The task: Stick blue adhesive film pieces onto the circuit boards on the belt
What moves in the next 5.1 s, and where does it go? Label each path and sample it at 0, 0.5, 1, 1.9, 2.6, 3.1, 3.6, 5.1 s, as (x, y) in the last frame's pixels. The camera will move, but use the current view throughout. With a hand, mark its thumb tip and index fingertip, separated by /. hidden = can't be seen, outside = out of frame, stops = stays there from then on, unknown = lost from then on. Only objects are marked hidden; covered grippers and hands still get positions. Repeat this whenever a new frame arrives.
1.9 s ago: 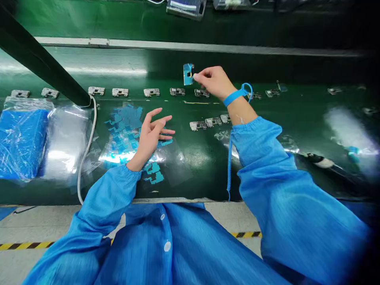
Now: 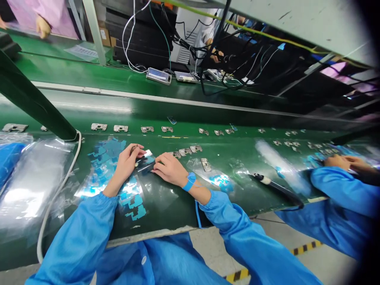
small circuit board: (139, 152) (151, 174) (141, 157) (137, 156) (136, 157) (153, 159) (158, 161) (160, 161)
blue adhesive film piece: (147, 162) (155, 160) (157, 153) (157, 155) (162, 154) (162, 158) (160, 162) (160, 163)
left hand: (141, 146)/(143, 149) (156, 180)/(159, 182) (157, 155)/(151, 159) (146, 154)/(149, 155) (142, 152)/(146, 150) (159, 156)/(156, 149) (154, 152)/(161, 152) (156, 154)/(163, 155)
right hand: (151, 169)/(155, 172) (156, 161)/(161, 164) (157, 159)/(160, 161) (159, 161)/(162, 164) (164, 164)/(166, 166) (163, 165)/(166, 168) (161, 167)/(165, 169) (162, 169)/(166, 169)

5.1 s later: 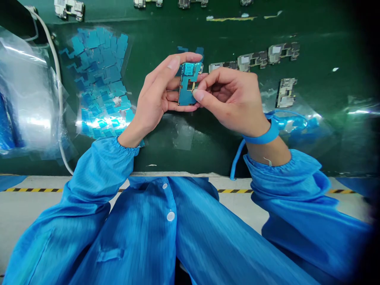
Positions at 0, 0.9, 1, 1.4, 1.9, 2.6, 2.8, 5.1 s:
small circuit board: (189, 83) (190, 83) (190, 83) (189, 83) (186, 77) (196, 79) (183, 77) outside
blue adhesive film piece: (189, 84) (189, 84) (189, 84) (189, 84) (186, 78) (196, 80) (182, 79) outside
left hand: (181, 59)/(199, 61) (184, 56)/(201, 60) (183, 59)/(200, 61) (197, 82)/(196, 59) (198, 76)/(191, 50) (193, 71)/(192, 59) (193, 63)/(183, 46) unknown
right hand: (192, 94)/(198, 98) (190, 94)/(200, 99) (190, 95)/(199, 99) (189, 97)/(200, 99) (210, 73)/(207, 77) (186, 93)/(190, 98) (182, 83)/(189, 91) (176, 78)/(171, 82)

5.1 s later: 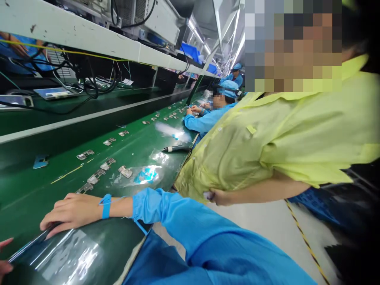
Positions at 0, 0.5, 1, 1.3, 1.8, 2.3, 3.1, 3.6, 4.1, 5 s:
small circuit board: hidden hidden outside (20, 253) (47, 228) (58, 226) (68, 215) stops
blue adhesive film piece: hidden (25, 236) (25, 231) (28, 233) (39, 219) (30, 238) (35, 241) stops
right hand: (44, 230)/(46, 232) (38, 248)/(48, 236) (34, 242)/(42, 228) (44, 231)/(52, 229) (46, 221)/(57, 217) (38, 241)/(56, 231) (38, 248)/(59, 234) stops

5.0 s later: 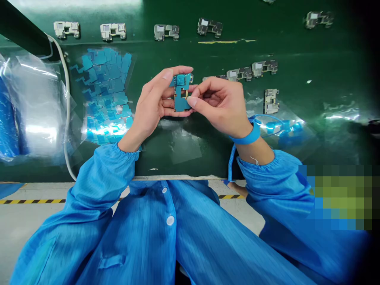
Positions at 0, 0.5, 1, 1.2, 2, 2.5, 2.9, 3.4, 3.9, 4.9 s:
small circuit board: (182, 92) (183, 92) (182, 92) (183, 93) (183, 92) (182, 91) (185, 81) (179, 92) outside outside
small circuit board: (167, 32) (167, 32) (167, 32) (167, 32) (167, 32) (167, 32) (167, 32) (167, 32) (167, 32) (117, 69)
blue adhesive film piece: (182, 93) (182, 93) (182, 93) (182, 93) (182, 93) (182, 92) (184, 82) (178, 93) outside outside
left hand: (179, 72)/(191, 73) (179, 71)/(191, 73) (179, 76)/(190, 72) (179, 76)/(190, 72) (186, 84)/(191, 72) (187, 84)/(190, 63) (196, 104)/(187, 56) (191, 84)/(184, 81) (173, 72)/(169, 62) (129, 53)/(131, 36)
right hand: (187, 101)/(194, 104) (185, 100)/(193, 104) (185, 101)/(194, 103) (186, 101)/(194, 104) (186, 102)/(195, 104) (187, 98)/(195, 102) (200, 86)/(196, 98) (183, 102)/(192, 109) (203, 10)/(209, 27) (172, 88)/(169, 65)

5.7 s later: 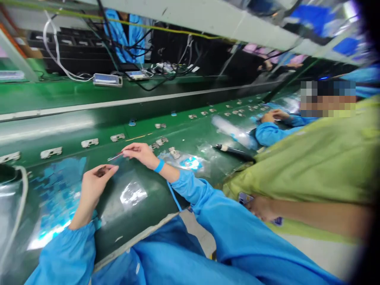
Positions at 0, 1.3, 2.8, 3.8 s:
small circuit board: (103, 170) (120, 162) (125, 163) (130, 165)
blue adhesive film piece: (118, 158) (125, 156) (128, 160) (126, 168)
left hand: (122, 167)/(117, 168) (130, 159)/(126, 158) (119, 158)/(121, 152) (119, 159)/(128, 158)
right hand: (122, 154)/(123, 153) (129, 158)/(134, 155) (128, 165)/(134, 166) (126, 174)/(134, 172)

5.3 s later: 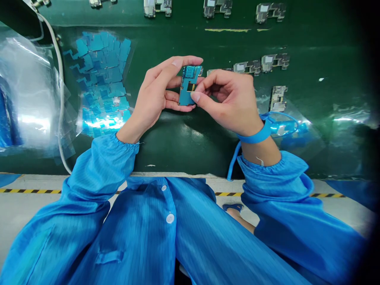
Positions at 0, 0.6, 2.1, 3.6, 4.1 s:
small circuit board: (190, 85) (190, 85) (191, 80) (188, 75) (190, 73)
blue adhesive film piece: (189, 86) (190, 86) (191, 81) (187, 76) (189, 74)
left hand: (191, 59)/(203, 64) (190, 57)/(203, 65) (203, 71)/(197, 54) (187, 54)/(191, 61) (197, 68)/(196, 39)
right hand: (186, 98)/(197, 98) (188, 97)/(198, 99) (191, 91)/(201, 89) (202, 80)/(196, 101) (209, 75)/(199, 99)

